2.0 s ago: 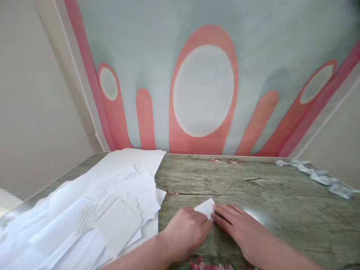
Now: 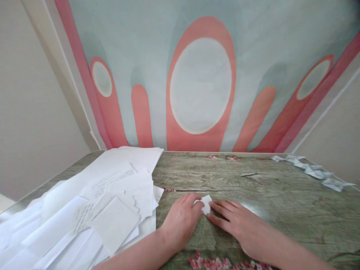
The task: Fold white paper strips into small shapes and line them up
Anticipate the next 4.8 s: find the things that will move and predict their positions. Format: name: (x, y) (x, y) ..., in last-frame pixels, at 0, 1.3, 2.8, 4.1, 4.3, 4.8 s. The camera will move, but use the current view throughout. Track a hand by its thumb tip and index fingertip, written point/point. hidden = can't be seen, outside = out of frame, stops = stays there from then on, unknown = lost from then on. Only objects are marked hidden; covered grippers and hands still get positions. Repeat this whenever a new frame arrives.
left hand: (201, 212)/(205, 209) (217, 247)/(206, 210) (200, 208)/(204, 212) (199, 206)/(203, 200) stops

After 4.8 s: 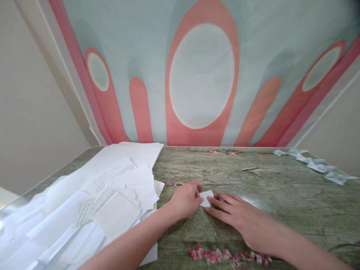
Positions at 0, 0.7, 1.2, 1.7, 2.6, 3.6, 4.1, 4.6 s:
left hand: (200, 199)/(202, 192) (200, 199)/(203, 192) (205, 204)/(200, 187) (205, 205)/(194, 177) (200, 202)/(196, 194) stops
right hand: (239, 226)/(207, 209) (240, 230)/(207, 211) (242, 232)/(207, 210) (243, 233)/(207, 210) (221, 216)/(206, 211) (213, 211)/(204, 204) (213, 210)/(205, 205) (215, 209)/(206, 205)

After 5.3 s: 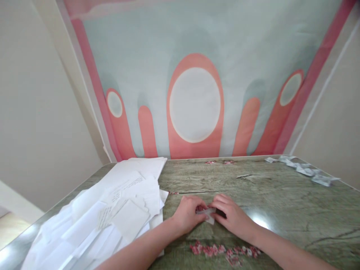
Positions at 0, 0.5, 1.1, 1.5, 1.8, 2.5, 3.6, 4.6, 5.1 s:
left hand: (208, 218)/(207, 213) (208, 222)/(210, 217) (210, 226)/(210, 220) (214, 236)/(209, 219) (214, 236)/(208, 218) (209, 229)/(203, 213) (209, 227)/(201, 216) (203, 220)/(200, 214) (207, 217)/(205, 212)
right hand: (214, 214)/(209, 213) (217, 217)/(211, 219) (219, 222)/(213, 220) (220, 227)/(213, 220) (222, 228)/(217, 219) (222, 219)/(217, 219) (217, 224)/(210, 219) (217, 219)/(213, 212) (218, 217)/(215, 215)

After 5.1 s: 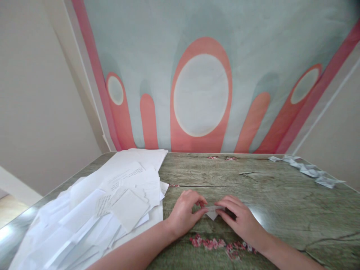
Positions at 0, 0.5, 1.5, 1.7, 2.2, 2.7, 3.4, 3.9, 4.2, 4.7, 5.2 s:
small white folded paper: (211, 211) (211, 210) (210, 209) (210, 209) (210, 209) (212, 207) (211, 206) stops
left hand: (207, 211)/(206, 206) (202, 213)/(207, 212) (207, 212)/(205, 213) (206, 211)/(205, 213) (205, 209)/(204, 209) (222, 239)/(214, 209) (218, 235)/(215, 209) (219, 239)/(215, 210) (219, 240)/(215, 210) (219, 234)/(214, 209) (219, 232)/(213, 207)
right hand: (219, 211)/(215, 209) (220, 213)/(218, 216) (218, 210)/(218, 216) (217, 208)/(219, 214) (216, 207)/(222, 213) (216, 205)/(222, 212) (217, 205)/(222, 211) (217, 205)/(223, 211) (217, 204)/(222, 210) (226, 209)/(214, 206) (219, 215)/(212, 211)

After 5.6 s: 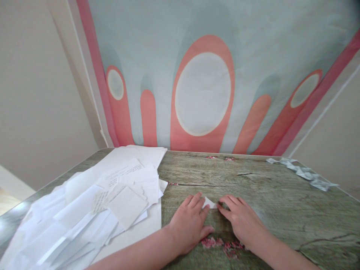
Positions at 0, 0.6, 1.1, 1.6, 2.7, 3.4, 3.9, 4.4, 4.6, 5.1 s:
left hand: (216, 231)/(211, 208) (214, 227)/(211, 207) (208, 224)/(201, 209) (204, 217)/(199, 213) (203, 213)/(199, 201) (201, 209)/(204, 208) (203, 213)/(206, 212) (205, 207)/(204, 208) (206, 210)/(204, 211) (205, 212)/(208, 214)
right hand: (226, 212)/(217, 208) (220, 213)/(212, 211) (218, 213)/(212, 210) (219, 215)/(212, 212) (217, 213)/(212, 210) (218, 211)/(215, 212) (217, 214)/(214, 217) (224, 211)/(218, 208) (225, 210)/(216, 205) (224, 213)/(217, 209)

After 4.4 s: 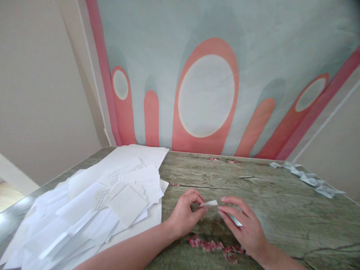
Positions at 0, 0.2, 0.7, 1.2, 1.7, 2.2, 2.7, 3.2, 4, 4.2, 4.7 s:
small white folded paper: (209, 204) (211, 207) (213, 210) (213, 211) (212, 201) (213, 202) (214, 207) (213, 206) (214, 212) (215, 210) (213, 207)
left hand: (206, 209)/(205, 210) (208, 212)/(205, 213) (206, 214)/(210, 216) (207, 214)/(211, 213) (203, 201)/(204, 202) (205, 201)/(206, 196) (209, 205)/(211, 206) (210, 205)/(209, 206) (209, 209)/(210, 210) (210, 207)/(211, 207) (207, 204)/(208, 204)
right hand: (225, 214)/(220, 210) (227, 213)/(218, 207) (225, 216)/(219, 212) (224, 215)/(220, 213) (225, 208)/(222, 209) (226, 210)/(222, 207) (229, 210)/(222, 207) (228, 207)/(223, 197) (221, 208)/(222, 217) (223, 205)/(225, 214) (223, 205)/(219, 202)

